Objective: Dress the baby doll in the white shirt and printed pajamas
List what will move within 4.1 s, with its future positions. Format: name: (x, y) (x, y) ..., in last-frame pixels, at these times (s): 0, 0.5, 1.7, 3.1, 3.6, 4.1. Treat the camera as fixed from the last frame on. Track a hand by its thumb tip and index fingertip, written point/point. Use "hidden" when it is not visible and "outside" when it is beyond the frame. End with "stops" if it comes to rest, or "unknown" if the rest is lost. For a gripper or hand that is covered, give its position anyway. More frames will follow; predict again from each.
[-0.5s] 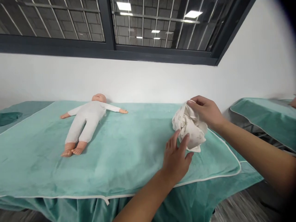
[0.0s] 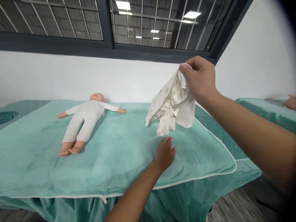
white printed baby shirt: (178, 99) (151, 106) (124, 140) (133, 129) (135, 145) (135, 146)
printed pajama pants: (166, 120) (155, 130) (183, 142) (190, 147) stops
left hand: (174, 149)/(173, 140) (141, 123)/(136, 117) (118, 109)/(120, 110) (95, 121)/(100, 117) (111, 134)/(113, 127) (125, 132)/(122, 128)
right hand: (182, 67)/(184, 73) (140, 85)/(142, 89) (182, 149)/(180, 142) (166, 117)/(160, 115) (155, 124)/(151, 120) (137, 133)/(141, 126)

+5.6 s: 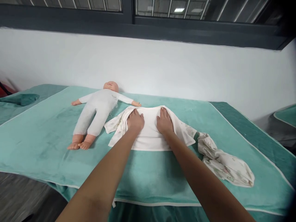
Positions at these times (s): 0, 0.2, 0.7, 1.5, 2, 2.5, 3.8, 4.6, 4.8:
left hand: (141, 114)/(135, 109) (141, 114)/(135, 109) (140, 114)/(136, 109) (141, 116)/(137, 113) (144, 126)/(138, 119) (133, 142)/(132, 146) (131, 142)/(128, 150) (172, 122)/(169, 119) (174, 121)/(171, 115)
right hand: (159, 117)/(162, 109) (157, 117)/(162, 110) (151, 118)/(151, 115) (153, 115)/(159, 109) (151, 126)/(154, 119) (164, 153)/(164, 149) (197, 124)/(199, 122) (195, 123)/(195, 116) (195, 124)/(194, 115)

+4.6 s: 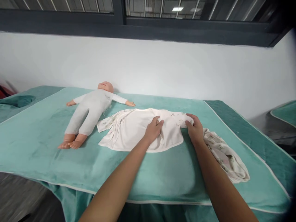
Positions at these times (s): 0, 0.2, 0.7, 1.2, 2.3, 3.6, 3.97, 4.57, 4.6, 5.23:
white printed baby shirt: (143, 129) (143, 131) (141, 131) (141, 131) (152, 131) (156, 131) (158, 131) (159, 131) (158, 131) (155, 130)
left hand: (162, 122)/(161, 119) (164, 120)/(163, 114) (160, 124)/(162, 118) (165, 129)/(164, 123) (112, 140)/(114, 136) (116, 138)/(118, 136) (109, 132)/(108, 126) (121, 150)/(124, 148) (118, 149)/(121, 147) (110, 148)/(114, 144)
right hand: (186, 122)/(186, 115) (186, 123)/(186, 115) (186, 123)/(183, 117) (175, 124)/(176, 119) (118, 117)/(121, 113) (132, 120)/(132, 113) (135, 120)/(136, 115) (131, 117)/(129, 115) (130, 116)/(129, 114) (123, 123)/(125, 116)

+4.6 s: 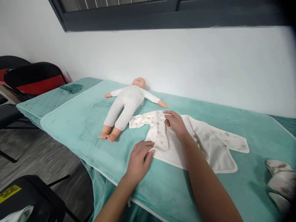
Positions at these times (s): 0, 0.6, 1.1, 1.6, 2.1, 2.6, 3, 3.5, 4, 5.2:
baby doll: (129, 99) (129, 99) (129, 99) (128, 101) (152, 113) (178, 130) (177, 133) (182, 135) (192, 141) (188, 137)
white printed baby shirt: (191, 139) (186, 137) (172, 144) (172, 144) (172, 144) (172, 144) (172, 144) (153, 143) (157, 139) (158, 142)
left hand: (152, 151)/(155, 150) (143, 147)/(146, 144) (112, 119)/(112, 112) (117, 101)/(121, 100) (140, 118)/(137, 108) (169, 140)/(163, 126) (162, 138)/(161, 130) (157, 124)/(157, 119) (143, 117)/(144, 117) (159, 120)/(160, 119)
right hand: (166, 117)/(163, 113) (155, 122)/(157, 114) (142, 95)/(148, 91) (134, 85)/(137, 87) (157, 86)/(161, 85) (181, 104)/(189, 99) (153, 116)/(152, 111) (159, 113)/(158, 111) (163, 118)/(162, 115) (213, 114)/(208, 114)

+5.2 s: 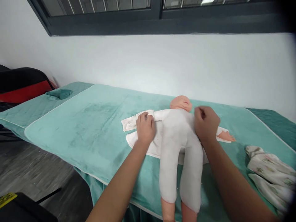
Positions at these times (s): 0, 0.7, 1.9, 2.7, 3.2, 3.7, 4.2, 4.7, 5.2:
baby doll: (179, 134) (173, 128) (172, 132) (172, 135) (165, 130) (156, 127) (167, 132) (162, 132) (162, 132)
white printed baby shirt: (154, 142) (142, 124) (158, 123) (155, 120) (182, 143) (191, 138) (180, 121) (165, 128) (163, 128)
left hand: (152, 120)/(153, 119) (155, 112)/(157, 109) (184, 153)/(175, 157) (200, 121)/(200, 115) (189, 112)/(193, 111) (185, 117)/(186, 111) (177, 103)/(180, 103) (145, 127)/(148, 123) (122, 122)/(126, 113)
right hand: (198, 110)/(194, 111) (190, 124)/(189, 118) (189, 126)/(185, 119) (215, 122)/(217, 120) (201, 123)/(205, 125) (233, 116)/(222, 116) (200, 152)/(184, 129) (174, 158)/(178, 143) (168, 156)/(168, 159)

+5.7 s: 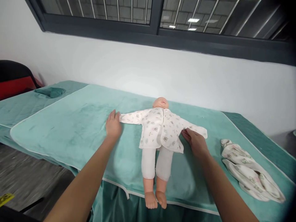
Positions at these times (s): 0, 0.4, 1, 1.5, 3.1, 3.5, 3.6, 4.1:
baby doll: (159, 129) (159, 129) (164, 115) (167, 116) stops
white printed baby shirt: (160, 128) (161, 127) (164, 113) (167, 115) stops
printed pajama pants: (249, 172) (249, 172) (249, 172) (249, 172) (194, 180) (165, 168) (164, 169) (155, 172)
left hand: (115, 121)/(119, 113) (144, 124)/(145, 125) (151, 113)/(150, 112) (147, 126)/(146, 125) unknown
right hand: (186, 128)/(184, 130) (177, 123)/(173, 122) (174, 115)/(171, 113) (186, 136)/(187, 131) unknown

